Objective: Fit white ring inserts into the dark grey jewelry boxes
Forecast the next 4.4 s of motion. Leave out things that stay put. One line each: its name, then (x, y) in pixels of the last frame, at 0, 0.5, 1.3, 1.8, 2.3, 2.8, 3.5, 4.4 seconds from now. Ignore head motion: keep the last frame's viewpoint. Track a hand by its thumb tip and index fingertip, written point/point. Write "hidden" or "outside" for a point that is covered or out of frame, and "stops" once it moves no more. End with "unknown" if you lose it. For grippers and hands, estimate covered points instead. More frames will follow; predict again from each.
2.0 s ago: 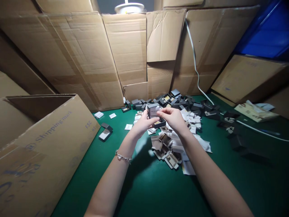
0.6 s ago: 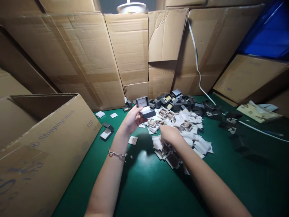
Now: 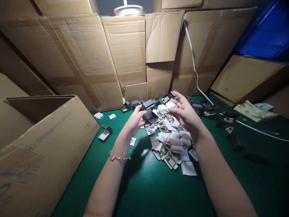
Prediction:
dark grey jewelry box: (149, 112) (145, 108) (147, 113) (146, 115) (151, 117) (147, 113) (151, 112) (152, 116)
white square lid pad: hidden hidden (143, 107) (146, 108) (151, 110) hidden hidden (151, 111)
white ring insert: (167, 108) (158, 108) (163, 108) (161, 108) (162, 110) (156, 114) (157, 116) (152, 119)
left hand: (148, 111)/(147, 106) (148, 112)/(145, 103) (144, 107)/(145, 105) (145, 108)/(156, 110) (151, 111)/(156, 111) (148, 108)/(147, 105) (152, 108)/(149, 103) (150, 106)/(151, 110)
right hand: (167, 110)/(173, 93) (158, 113)/(164, 96) (164, 113)/(167, 95) (166, 110)/(164, 103) (160, 115)/(159, 105) (156, 117)/(154, 108) (155, 119)/(154, 112) (155, 117)/(152, 116)

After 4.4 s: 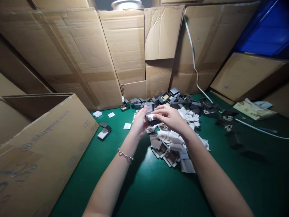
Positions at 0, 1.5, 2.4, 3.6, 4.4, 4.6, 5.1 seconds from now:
dark grey jewelry box: (151, 114) (145, 113) (143, 109) (120, 145) (99, 149) (94, 150) (94, 150)
white square lid pad: (149, 109) (143, 106) (142, 106) hidden hidden hidden hidden
white ring insert: (150, 117) (146, 116) hidden (122, 143) (98, 152) (92, 154) (92, 154)
left hand: (148, 104)/(150, 109) (141, 101)/(144, 105) (143, 106)/(144, 107) (127, 103)/(128, 94) (117, 107)/(126, 100) (127, 101)/(131, 97) (143, 106)/(141, 105)
right hand: (154, 115)/(151, 114) (149, 116)/(149, 117) (148, 118)/(141, 112) (127, 151)/(126, 152) (108, 158)/(103, 150) (140, 136)/(138, 127) (184, 114)/(182, 105)

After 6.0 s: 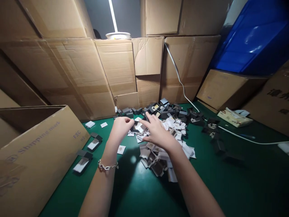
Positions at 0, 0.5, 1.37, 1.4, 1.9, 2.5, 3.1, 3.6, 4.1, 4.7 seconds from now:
dark grey jewelry box: (136, 127) (130, 124) (129, 121) (129, 122) (129, 128) (131, 129) (136, 118) (132, 120) (130, 121) (114, 116)
white folded hinge liner: hidden (138, 119) (141, 112) (141, 113) (128, 127) (132, 128) (137, 118) (134, 121) (132, 123) (115, 117)
left hand: (132, 120)/(132, 128) (128, 119)/(129, 125) (124, 112)/(132, 117) (123, 112)/(132, 117) (124, 117)/(135, 121) (125, 117)/(133, 121) (136, 116)/(135, 113) (136, 121)/(134, 117) (133, 117)/(133, 116) (112, 113)/(114, 113)
right hand: (145, 138)/(140, 121) (140, 121)/(136, 123) (141, 120)/(137, 118) (141, 119)/(138, 117) (133, 128)/(131, 132) (130, 135)/(133, 139) (143, 128)/(139, 127) (141, 128)/(138, 128) (140, 128)/(136, 129) (124, 150)/(123, 141)

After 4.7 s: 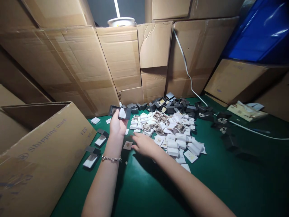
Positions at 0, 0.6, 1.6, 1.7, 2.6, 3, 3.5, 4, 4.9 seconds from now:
dark grey jewelry box: (120, 112) (127, 109) (136, 120) (137, 120) (139, 118) (141, 119) (144, 120) (145, 116) (155, 127)
white folded hinge liner: (122, 113) (128, 110) (135, 121) (137, 122) (139, 119) (141, 118) (143, 117) (145, 116) hidden
white square lid pad: (128, 145) (129, 149) (150, 117) (150, 117) (148, 120) (144, 123) (144, 124) (148, 124) (154, 123)
left hand: (118, 109)/(120, 108) (129, 114)/(127, 110) (113, 106)/(137, 105) (115, 106)/(138, 104) (119, 107)/(140, 106) (124, 108)/(141, 107) (128, 109)/(143, 109) (130, 111)/(141, 105) (156, 130)/(159, 121)
right hand: (132, 146)/(130, 137) (129, 154)/(130, 150) (152, 120)/(155, 118) (153, 118)/(155, 118) (152, 119)/(150, 117) (149, 121)/(147, 120) (148, 120)/(147, 115) (149, 121)/(151, 111) (159, 119)/(151, 112)

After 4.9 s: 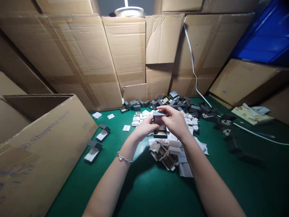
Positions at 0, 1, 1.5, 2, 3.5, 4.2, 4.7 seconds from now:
dark grey jewelry box: (159, 125) (157, 123) (145, 111) (138, 108) (149, 116) (145, 114) (149, 123)
white folded hinge liner: hidden hidden (146, 112) (139, 110) hidden hidden hidden
white square lid pad: (158, 120) (147, 111) (142, 106) (135, 104) (146, 110) (142, 109) (146, 115)
left hand: (160, 127)/(163, 119) (159, 128)/(160, 116) (146, 114)/(143, 108) (138, 111)/(139, 106) (153, 121)/(154, 114) (149, 121)/(150, 113) (153, 131)/(155, 119)
right hand: (163, 117)/(156, 109) (158, 116)/(156, 108) (162, 119)/(161, 119) (156, 144)/(155, 141) (166, 108)/(164, 107) (165, 108)/(164, 105) (164, 109)/(167, 98)

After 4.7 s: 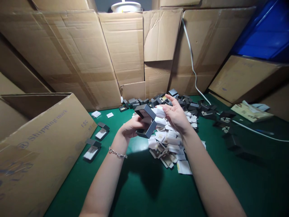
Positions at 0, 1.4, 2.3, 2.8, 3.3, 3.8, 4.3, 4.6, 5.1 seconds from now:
dark grey jewelry box: (146, 121) (143, 118) (156, 113) (153, 113) (150, 113) (153, 114) (152, 110) (151, 108) (153, 109)
white square lid pad: (144, 113) hidden hidden hidden (146, 106) (150, 108) (148, 106) hidden hidden
white ring insert: (160, 112) (163, 108) (161, 105) (160, 106) (160, 107) (159, 107) (169, 104) (160, 108) (161, 113)
left hand: (151, 128)/(153, 117) (149, 123)/(150, 114) (166, 118)/(161, 110) unknown
right hand: (162, 106)/(165, 96) (165, 109)/(162, 105) (164, 103)/(161, 101) unknown

